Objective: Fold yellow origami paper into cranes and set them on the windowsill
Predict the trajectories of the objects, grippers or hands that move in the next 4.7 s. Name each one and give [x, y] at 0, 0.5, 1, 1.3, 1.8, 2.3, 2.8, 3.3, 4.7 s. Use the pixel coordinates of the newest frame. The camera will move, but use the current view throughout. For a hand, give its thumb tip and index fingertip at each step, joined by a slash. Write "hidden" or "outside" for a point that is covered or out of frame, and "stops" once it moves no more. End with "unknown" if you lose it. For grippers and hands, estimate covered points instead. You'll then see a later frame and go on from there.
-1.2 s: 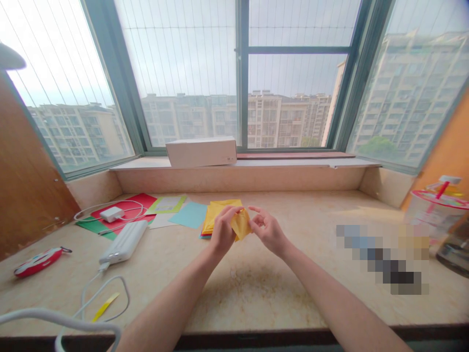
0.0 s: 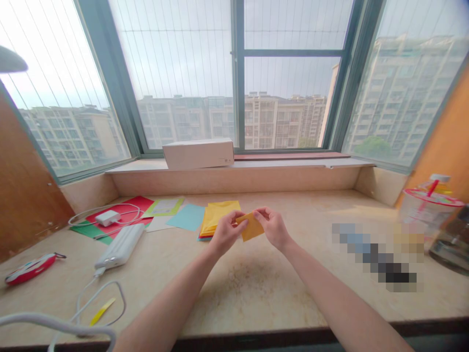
small folded yellow origami paper: [251, 226] [242, 213] [245, 212] [249, 220] [247, 209] [243, 213] [237, 212] [245, 217] [252, 223]
left hand: [249, 222]/[247, 218] [236, 207]/[236, 209] [244, 214]/[242, 213] [250, 223]/[248, 224] [242, 212]/[242, 218] [241, 215]/[240, 222] [236, 212]/[234, 224] [245, 218]/[243, 228] [253, 223]/[255, 232]
right hand: [253, 212]/[253, 215] [254, 211]/[255, 215] [252, 213]/[253, 215] [252, 213]/[252, 215] [254, 211]/[255, 217] [251, 218]/[249, 224] [247, 226]/[241, 222] [256, 230]/[248, 229] [260, 226]/[261, 232]

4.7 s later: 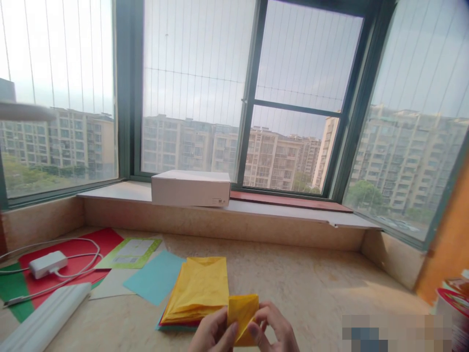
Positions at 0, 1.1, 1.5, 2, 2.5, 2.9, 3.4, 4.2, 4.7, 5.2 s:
small folded yellow origami paper: [243, 317] [254, 305] [257, 307] [254, 310] [253, 315] [243, 312] [250, 334] [250, 333] [250, 332] [249, 338]
left hand: [244, 324]/[245, 333] [246, 328]/[249, 320] [248, 332]/[253, 326] [251, 335]/[252, 339] [249, 329]/[249, 338] [237, 312]/[238, 318] [246, 324]/[243, 337] [239, 310]/[240, 341] [241, 314]/[237, 342] [244, 321]/[241, 343]
right hand: [253, 327]/[253, 334] [258, 317]/[255, 321] [260, 315]/[259, 313] [256, 321]/[258, 316] [259, 315]/[268, 286] [251, 322]/[252, 312] [251, 328]/[252, 309] [257, 331]/[249, 335] [258, 325]/[254, 331] [257, 325]/[252, 329]

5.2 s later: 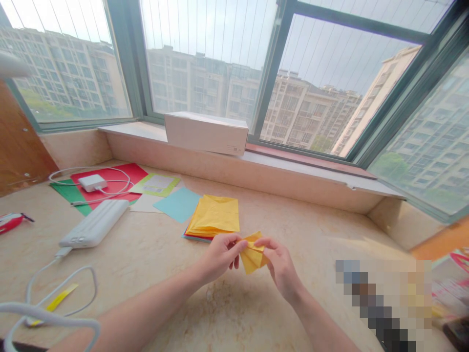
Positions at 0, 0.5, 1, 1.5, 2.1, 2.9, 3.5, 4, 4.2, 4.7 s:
small folded yellow origami paper: [253, 252] [257, 246] [253, 250] [258, 239] [248, 248] stops
left hand: [250, 242]/[246, 254] [248, 240]/[245, 254] [251, 249]/[252, 256] [257, 244]/[251, 255] [254, 260]/[248, 275] [255, 258]/[251, 263] [253, 255]/[249, 258] [254, 254]/[249, 258] [254, 252]/[247, 258] [256, 253]/[255, 250]
right hand: [261, 246]/[255, 248] [262, 240]/[268, 227] [255, 247]/[257, 228] [262, 237]/[262, 226] [257, 247]/[252, 246] [258, 250]/[255, 251] [256, 251]/[252, 251] [257, 252]/[254, 251] [262, 249]/[257, 244] [264, 247]/[261, 243]

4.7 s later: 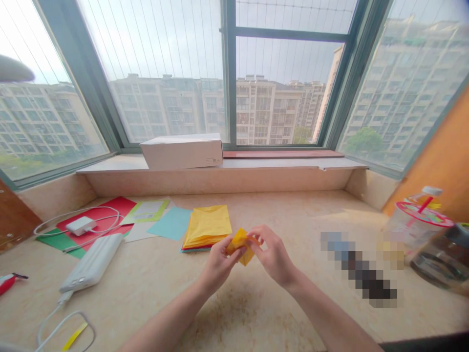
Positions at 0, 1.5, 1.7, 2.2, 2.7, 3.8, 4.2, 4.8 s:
small folded yellow origami paper: [241, 245] [242, 244] [242, 239] [242, 242] [242, 243] [239, 236] [234, 235] [235, 247]
left hand: [245, 248]/[245, 246] [245, 246]/[236, 234] [243, 243]/[240, 238] [244, 244]/[242, 243] [241, 242]/[233, 230] [237, 237]/[227, 224] [228, 232]/[219, 223] [234, 236]/[235, 233]
right hand: [251, 241]/[247, 238] [250, 237]/[248, 233] [250, 236]/[251, 234] [253, 239]/[250, 230] [255, 237]/[253, 234] [247, 244]/[242, 237] [241, 255]/[233, 241] [250, 248]/[236, 242]

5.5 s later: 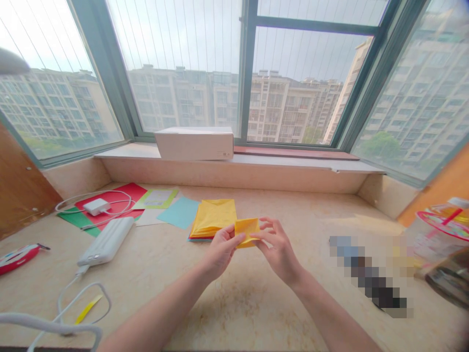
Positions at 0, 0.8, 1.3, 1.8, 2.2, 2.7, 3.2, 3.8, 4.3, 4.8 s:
small folded yellow origami paper: [247, 232] [254, 227] [258, 227] [256, 228] [257, 236] stops
left hand: [247, 234]/[250, 225] [249, 234]/[256, 235] [252, 238]/[257, 241] [249, 234]/[251, 237] [248, 237]/[251, 243] [247, 236]/[252, 239] [247, 232]/[249, 246] [249, 233]/[251, 242] [251, 236]/[250, 244] [256, 244]/[256, 244]
right hand: [256, 239]/[250, 237] [259, 231]/[255, 234] [263, 229]/[261, 227] [264, 228]/[265, 224] [263, 233]/[259, 222] [259, 235]/[253, 231] [263, 237]/[258, 239] [263, 232]/[257, 233] [257, 235]/[259, 223] [261, 229]/[263, 217]

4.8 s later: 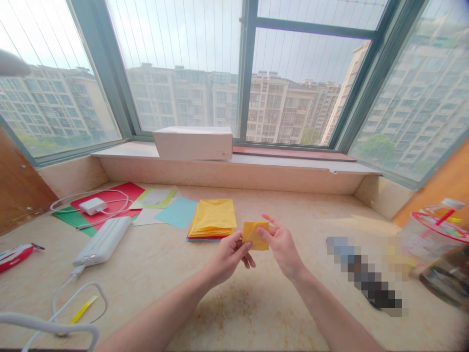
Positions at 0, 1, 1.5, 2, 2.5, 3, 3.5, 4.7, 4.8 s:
small folded yellow origami paper: [255, 236] [245, 237] [247, 240] [252, 244] [246, 241] [246, 240] [249, 239] [252, 232] [252, 232]
left hand: [255, 244]/[255, 244] [251, 240]/[251, 243] [247, 238]/[245, 247] [251, 244]/[249, 254] [249, 237]/[246, 246] [251, 239]/[250, 247] [248, 236]/[249, 247] [248, 235]/[243, 250] [248, 235]/[245, 245]
right hand: [259, 229]/[261, 217] [255, 239]/[249, 234] [254, 233]/[252, 236] [253, 233]/[251, 241] [251, 232]/[246, 236] [252, 234]/[251, 242] [255, 232]/[251, 240] [263, 226]/[258, 219] [262, 225]/[260, 221]

